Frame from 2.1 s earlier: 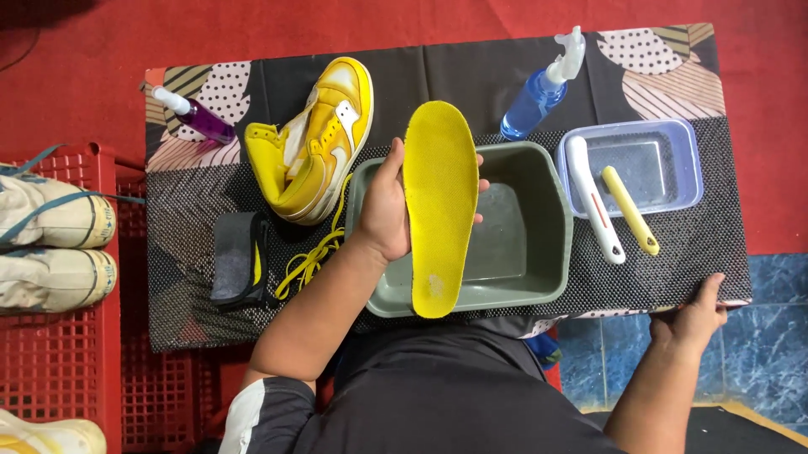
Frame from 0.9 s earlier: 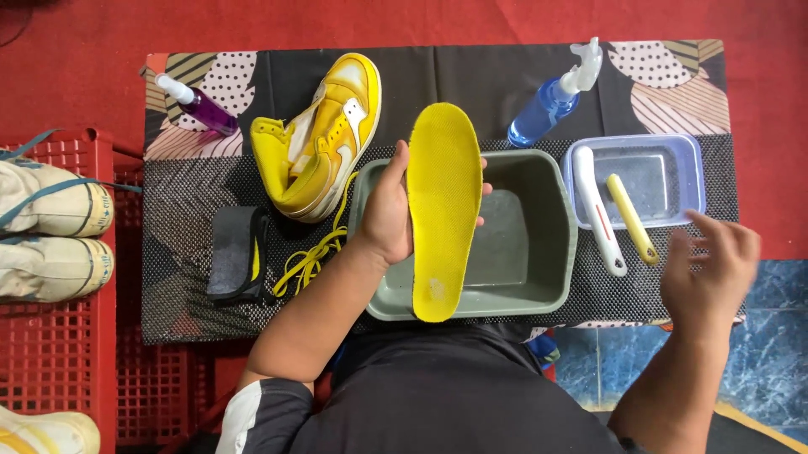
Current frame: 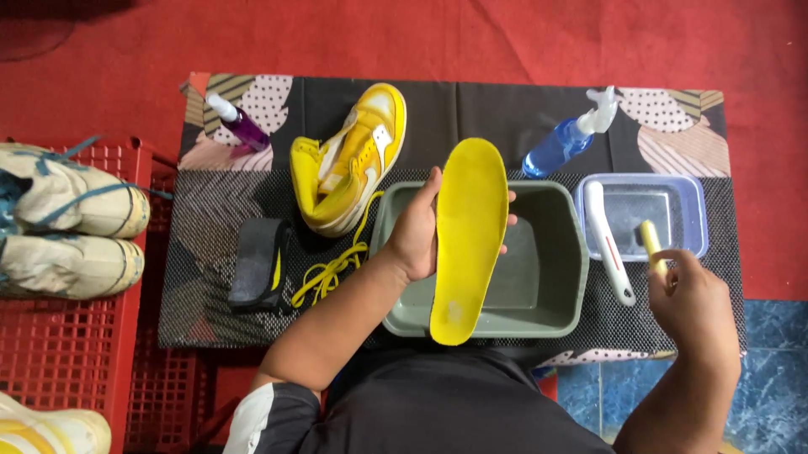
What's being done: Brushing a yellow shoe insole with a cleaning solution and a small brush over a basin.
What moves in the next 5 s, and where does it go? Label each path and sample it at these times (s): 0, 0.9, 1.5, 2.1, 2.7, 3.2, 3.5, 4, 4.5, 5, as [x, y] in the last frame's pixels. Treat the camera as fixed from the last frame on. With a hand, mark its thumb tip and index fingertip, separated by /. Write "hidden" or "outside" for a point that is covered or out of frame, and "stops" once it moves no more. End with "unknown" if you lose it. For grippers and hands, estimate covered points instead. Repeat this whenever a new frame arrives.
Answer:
small yellow brush: [656, 257] [661, 253] [669, 248] [663, 251] [662, 252] [668, 252] [670, 254] [670, 254] [681, 236] [496, 210]
left hand: [437, 165]/[503, 182] [432, 164]/[501, 180] [423, 166]/[491, 176] [427, 159]/[491, 164] [426, 149]/[494, 161] [422, 150]/[489, 160] [420, 148]/[487, 160] [418, 149]/[486, 159] [427, 153]/[496, 168] [454, 165]/[505, 180]
right hand: [657, 279]/[657, 261] [659, 269]/[667, 256] [672, 266]/[678, 250] [665, 268]/[673, 256] [666, 268]/[671, 255] [668, 269]/[679, 256] [673, 274]/[677, 259] [667, 275]/[680, 260] [693, 248]/[702, 239] [520, 220]/[519, 218]

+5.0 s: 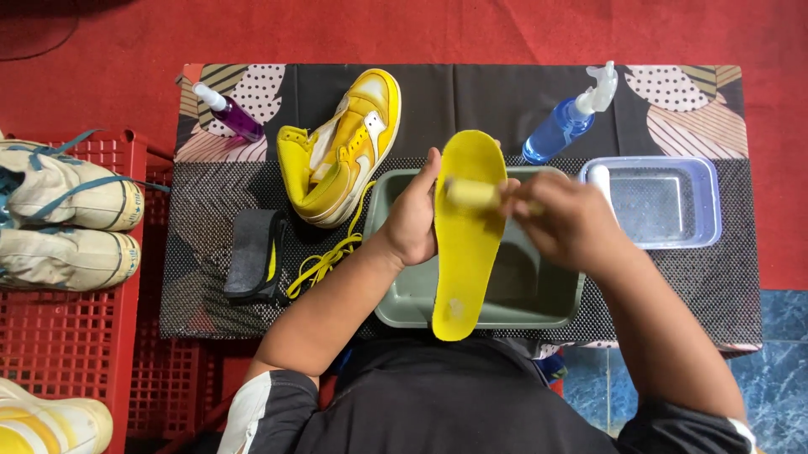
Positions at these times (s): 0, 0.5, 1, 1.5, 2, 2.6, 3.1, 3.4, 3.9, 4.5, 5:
yellow shoe insole: [467, 233] [462, 214] [459, 223] [462, 232] [459, 233] [451, 233] [457, 237] [458, 227] [450, 223] [450, 229] [437, 225]
small yellow brush: [492, 198] [481, 229] [481, 240] [491, 208] [489, 217] [494, 218] [484, 222] [501, 205] [476, 250] [494, 211] [460, 257]
left hand: [443, 151]/[496, 165] [422, 141]/[491, 147] [417, 140]/[485, 140] [427, 145]/[490, 145] [420, 147]/[485, 140] [407, 145]/[477, 138] [409, 146]/[479, 139] [410, 145]/[479, 143] [406, 145]/[463, 127] [390, 151]/[459, 122] [373, 163]/[443, 120]
right hand: [513, 207]/[511, 205] [493, 238]/[498, 235] [496, 245]/[499, 244] [505, 219]/[504, 216] [507, 226]/[508, 227] [510, 229]/[512, 231] [503, 232]/[499, 233] [521, 221]/[515, 217] [490, 262]/[494, 258] [515, 226]/[509, 221] [476, 261]/[476, 261]

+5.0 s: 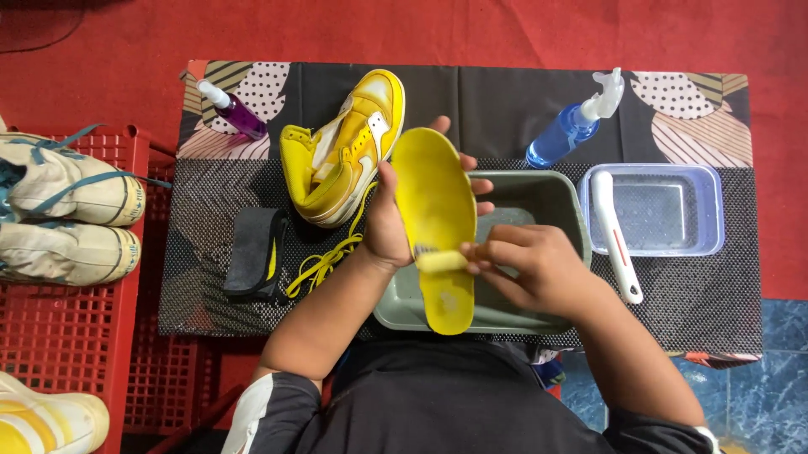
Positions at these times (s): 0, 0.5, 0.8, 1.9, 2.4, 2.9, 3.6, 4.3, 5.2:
yellow shoe insole: [439, 227] [445, 219] [438, 226] [442, 225] [448, 229] [449, 244] [442, 223] [458, 224] [456, 248]
small yellow brush: [461, 260] [469, 250] [458, 265] [468, 261] [476, 253] [470, 230] [467, 264] [478, 238] [471, 230]
left hand: [376, 164]/[447, 122] [371, 142]/[458, 115] [369, 143]/[455, 120] [378, 141]/[456, 120] [400, 143]/[469, 131] [402, 144]/[465, 130] [389, 135]/[461, 123] [422, 141]/[487, 134] [414, 149]/[498, 153]
right hand: [477, 264]/[477, 264] [487, 257]/[481, 250] [473, 268]/[467, 258] [483, 269]/[478, 264] [489, 264]/[486, 260] [486, 240]/[480, 239] [496, 262]/[481, 263] [495, 238]/[488, 237] [487, 236]/[483, 235]

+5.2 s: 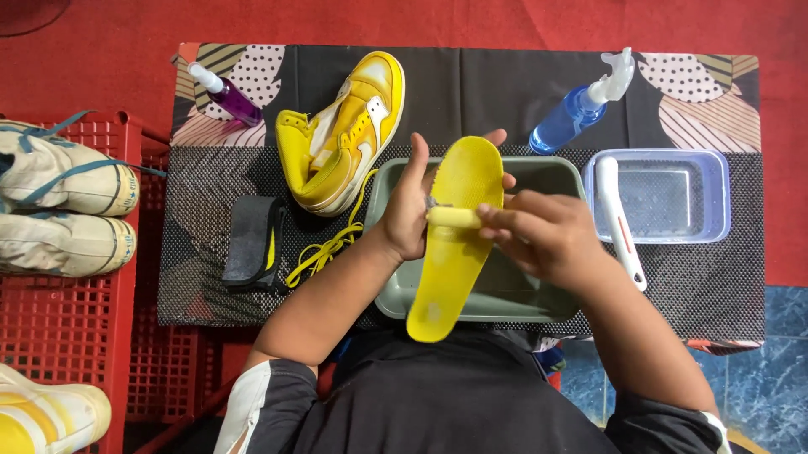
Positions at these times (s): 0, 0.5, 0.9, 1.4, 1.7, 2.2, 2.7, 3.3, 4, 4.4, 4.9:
yellow shoe insole: [458, 238] [461, 236] [464, 240] [464, 234] [460, 235] [461, 233] [456, 226] [455, 212] [455, 218] [458, 225] [460, 231]
small yellow brush: [473, 219] [515, 166] [517, 174] [530, 160] [513, 192] [517, 204] [515, 194] [494, 227] [472, 254] [482, 251] [493, 221]
left hand: [414, 135]/[502, 140] [418, 134]/[511, 142] [434, 139]/[515, 143] [439, 139]/[513, 151] [423, 136]/[495, 131] [424, 132]/[491, 131] [404, 125]/[467, 115] [413, 127]/[478, 125] [399, 128]/[469, 117] [406, 133]/[477, 125] [402, 134]/[475, 123]
right hand: [490, 225]/[485, 224] [532, 177]/[532, 166] [534, 187]/[529, 176] [544, 172]/[543, 161] [528, 201]/[530, 197] [534, 212]/[528, 213] [534, 210]/[532, 211] [508, 233]/[514, 238] [490, 260]/[486, 260] [496, 255]/[495, 257] [502, 233]/[499, 224]

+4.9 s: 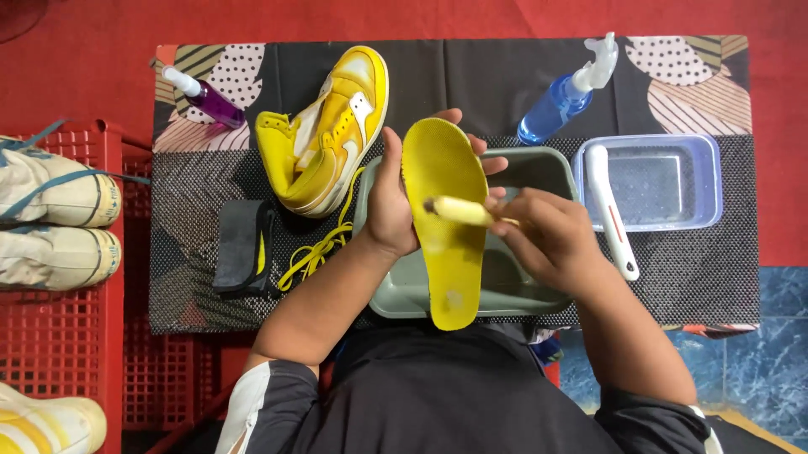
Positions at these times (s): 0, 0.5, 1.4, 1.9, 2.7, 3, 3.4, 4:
yellow shoe insole: [448, 227] [435, 192] [431, 138] [410, 130] [430, 128] stops
small yellow brush: [481, 216] [479, 215] [473, 220] [477, 190] [466, 185] [464, 186] [447, 216] [471, 191]
left hand: [385, 130]/[459, 115] [368, 121]/[435, 98] [379, 123]/[467, 121] [354, 126]/[443, 109] [375, 130]/[453, 115] [381, 129]/[452, 117] [375, 120]/[449, 116] [372, 127]/[450, 116]
right hand: [491, 227]/[488, 218] [490, 228]/[487, 211] [492, 228]/[489, 226] [493, 210]/[488, 194] [481, 214]/[484, 200] [480, 211]/[478, 195] [457, 234]/[452, 222] [481, 213]/[474, 188]

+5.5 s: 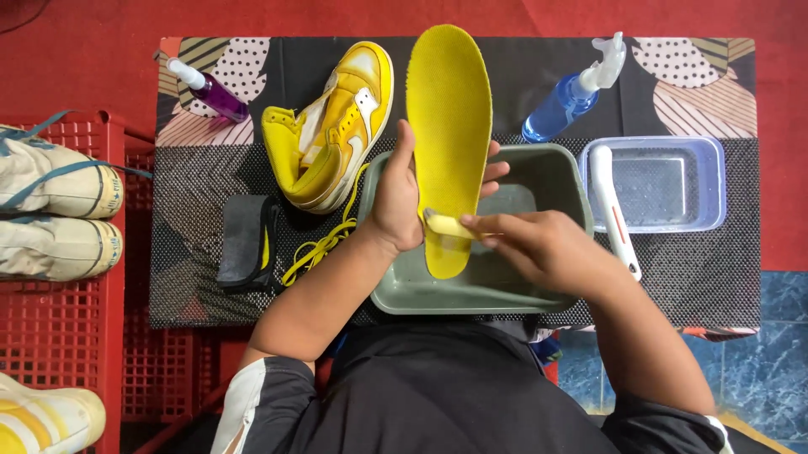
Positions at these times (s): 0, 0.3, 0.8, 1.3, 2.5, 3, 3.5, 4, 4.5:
yellow shoe insole: [449, 149] [454, 147] [442, 137] [465, 154] [482, 168] [476, 193] [469, 200] [473, 199] [470, 208]
small yellow brush: [467, 231] [465, 228] [469, 241] [488, 217] [509, 192] [550, 157] [567, 136] [552, 163] [558, 173]
left hand: [399, 120]/[476, 129] [404, 118]/[486, 130] [391, 114]/[469, 123] [424, 129]/[493, 144] [449, 144]/[503, 168] [456, 148]/[509, 160] [452, 143]/[515, 167] [451, 147]/[508, 166] [456, 156]/[508, 182]
right hand: [489, 241]/[470, 231] [485, 242]/[470, 228] [489, 251]/[474, 245] [514, 233]/[499, 226] [533, 211]/[513, 193] [564, 175]/[553, 145] [582, 153]/[572, 124] [571, 177]/[560, 152] [583, 186]/[564, 165]

